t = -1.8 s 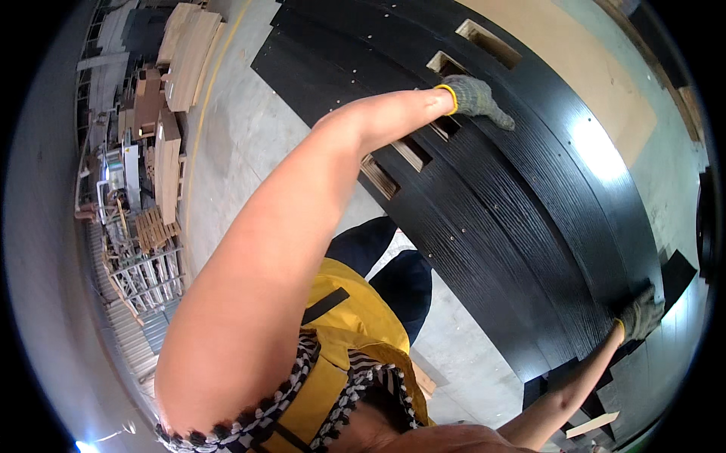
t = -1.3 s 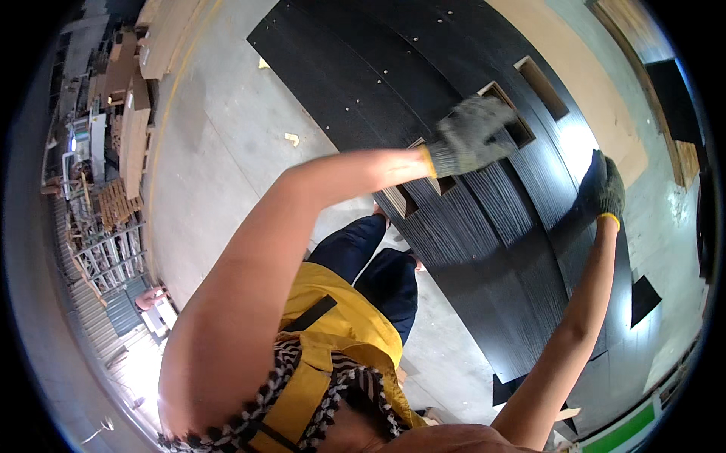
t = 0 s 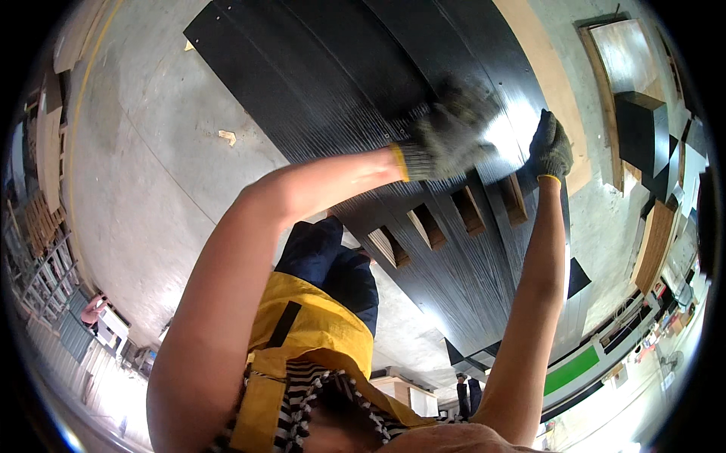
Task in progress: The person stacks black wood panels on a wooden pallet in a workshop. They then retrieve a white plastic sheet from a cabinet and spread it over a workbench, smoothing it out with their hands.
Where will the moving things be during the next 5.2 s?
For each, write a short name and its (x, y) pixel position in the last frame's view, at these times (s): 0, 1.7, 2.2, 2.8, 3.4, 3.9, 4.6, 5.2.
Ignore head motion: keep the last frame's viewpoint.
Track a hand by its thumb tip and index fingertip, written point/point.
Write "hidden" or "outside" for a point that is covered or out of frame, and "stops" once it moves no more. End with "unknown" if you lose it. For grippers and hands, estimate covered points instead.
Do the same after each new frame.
left hand: (488, 153)/(494, 104) (464, 54)/(467, 23) (463, 51)/(467, 22) (495, 144)/(508, 111) (481, 101)/(488, 65) (460, 85)/(482, 56) (457, 1)/outside outside
right hand: (542, 127)/(544, 115) (519, 151)/(554, 123) (512, 177)/(546, 151) (515, 177)/(547, 152) (524, 179)/(554, 154) (503, 128)/(533, 124) stops

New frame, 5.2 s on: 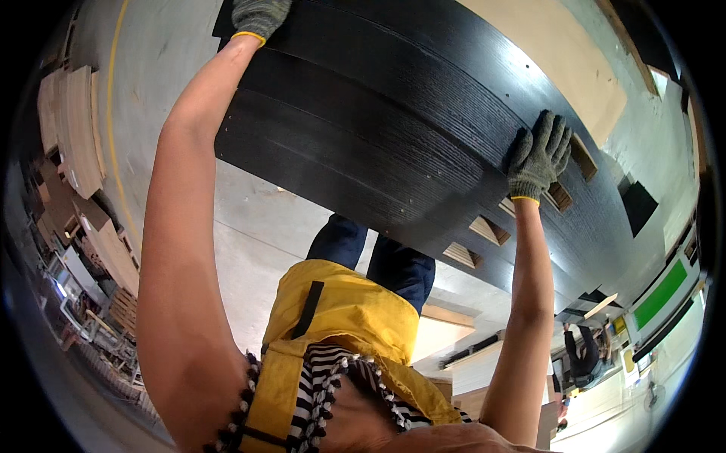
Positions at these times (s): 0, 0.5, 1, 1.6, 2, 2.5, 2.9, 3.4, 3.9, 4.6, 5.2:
left hand: outside (484, 125)/(502, 94) outside (240, 28)/(232, 19) (485, 93)/(497, 63) (481, 76)/(493, 48) (473, 66)/(485, 41) (559, 173)/(578, 155) (558, 171)/(577, 154) (561, 173)/(578, 156) (566, 174)/(583, 160)
right hand: (528, 131)/(550, 113) (526, 131)/(550, 113) (531, 134)/(554, 116) (528, 136)/(552, 118) (517, 120)/(542, 104) (578, 162)/(603, 162) (576, 194)/(601, 198) (583, 212)/(603, 206) (578, 226)/(593, 225) (599, 256)/(607, 267) (553, 295)/(560, 303)

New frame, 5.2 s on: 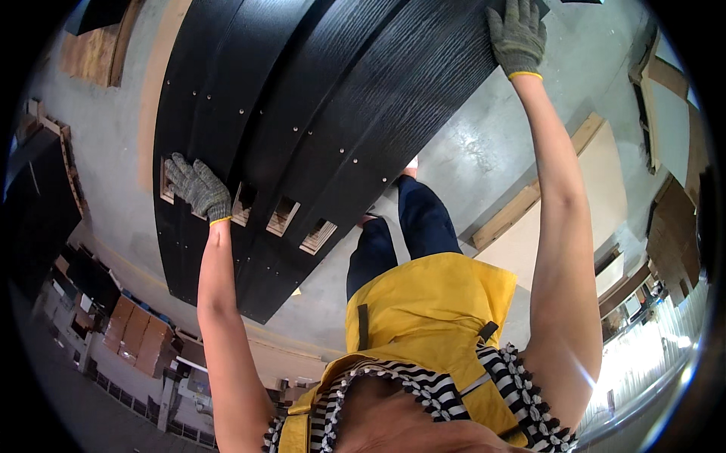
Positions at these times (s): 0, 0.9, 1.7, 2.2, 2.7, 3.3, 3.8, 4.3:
left hand: (198, 161)/(176, 152) (306, 292)/(297, 285) (314, 288)/(313, 283) (347, 269)/(345, 260) (335, 232)/(329, 233) (440, 148)/(437, 141) (529, 105)/(480, 83) (349, 79)/(319, 105)
right hand: (490, 16)/outside (490, 216)/(489, 212) (474, 283)/(473, 271) (483, 286)/(482, 283) (525, 213)/(520, 202) (554, 237)/(550, 242) (609, 194)/(607, 199) (627, 129)/(626, 126)

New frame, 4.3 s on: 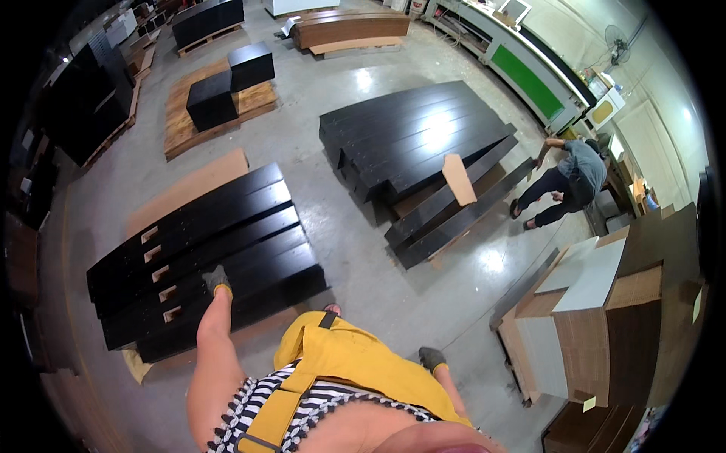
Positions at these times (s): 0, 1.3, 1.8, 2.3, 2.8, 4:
left hand: (219, 262)/(206, 266) (264, 292)/(260, 295) (274, 152)/(273, 158) (224, 184)/(217, 195) (230, 119)/(229, 123) (290, 53)/(289, 54)
right hand: (418, 356)/(419, 354) (415, 240)/(412, 238) (403, 200)/(403, 200) (361, 144)/(360, 146) (329, 112)/(329, 116) (354, 76)/(355, 77)

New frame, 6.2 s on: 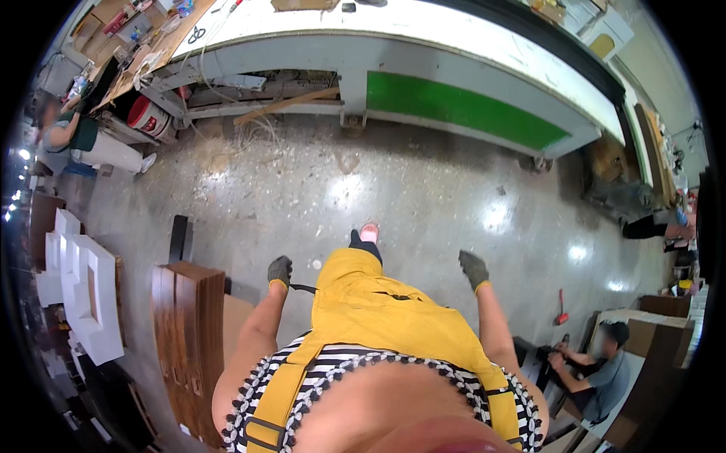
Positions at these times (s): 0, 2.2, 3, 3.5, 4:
left hand: (285, 259)/(290, 265) outside outside outside outside
right hand: (461, 263)/(457, 255) (526, 66)/(522, 61) (528, 76)/(526, 69) (531, 82)/(529, 74) (533, 97)/(533, 95)

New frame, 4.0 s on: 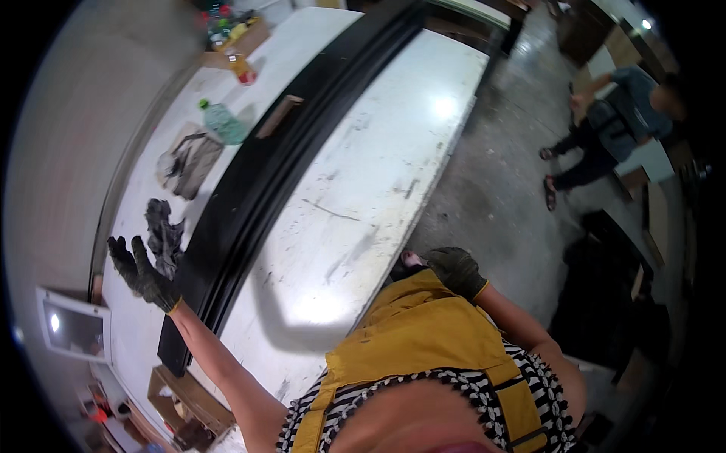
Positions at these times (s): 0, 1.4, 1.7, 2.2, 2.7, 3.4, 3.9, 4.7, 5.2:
left hand: (131, 242)/(114, 237) (481, 63)/(473, 59) (463, 55)/(456, 46) (460, 57)/(445, 50) (464, 57)/(452, 49) (448, 75)/(435, 72) (441, 71)/(430, 69) (447, 84)/(436, 84) (466, 109)/(459, 117)
right hand: (430, 264)/(424, 255) (536, 108)/(530, 96) (531, 109)/(526, 104) (490, 41)/(479, 32) (437, 16)/(424, 12) outside outside (378, 21)/(369, 21) (320, 25)/(317, 26)

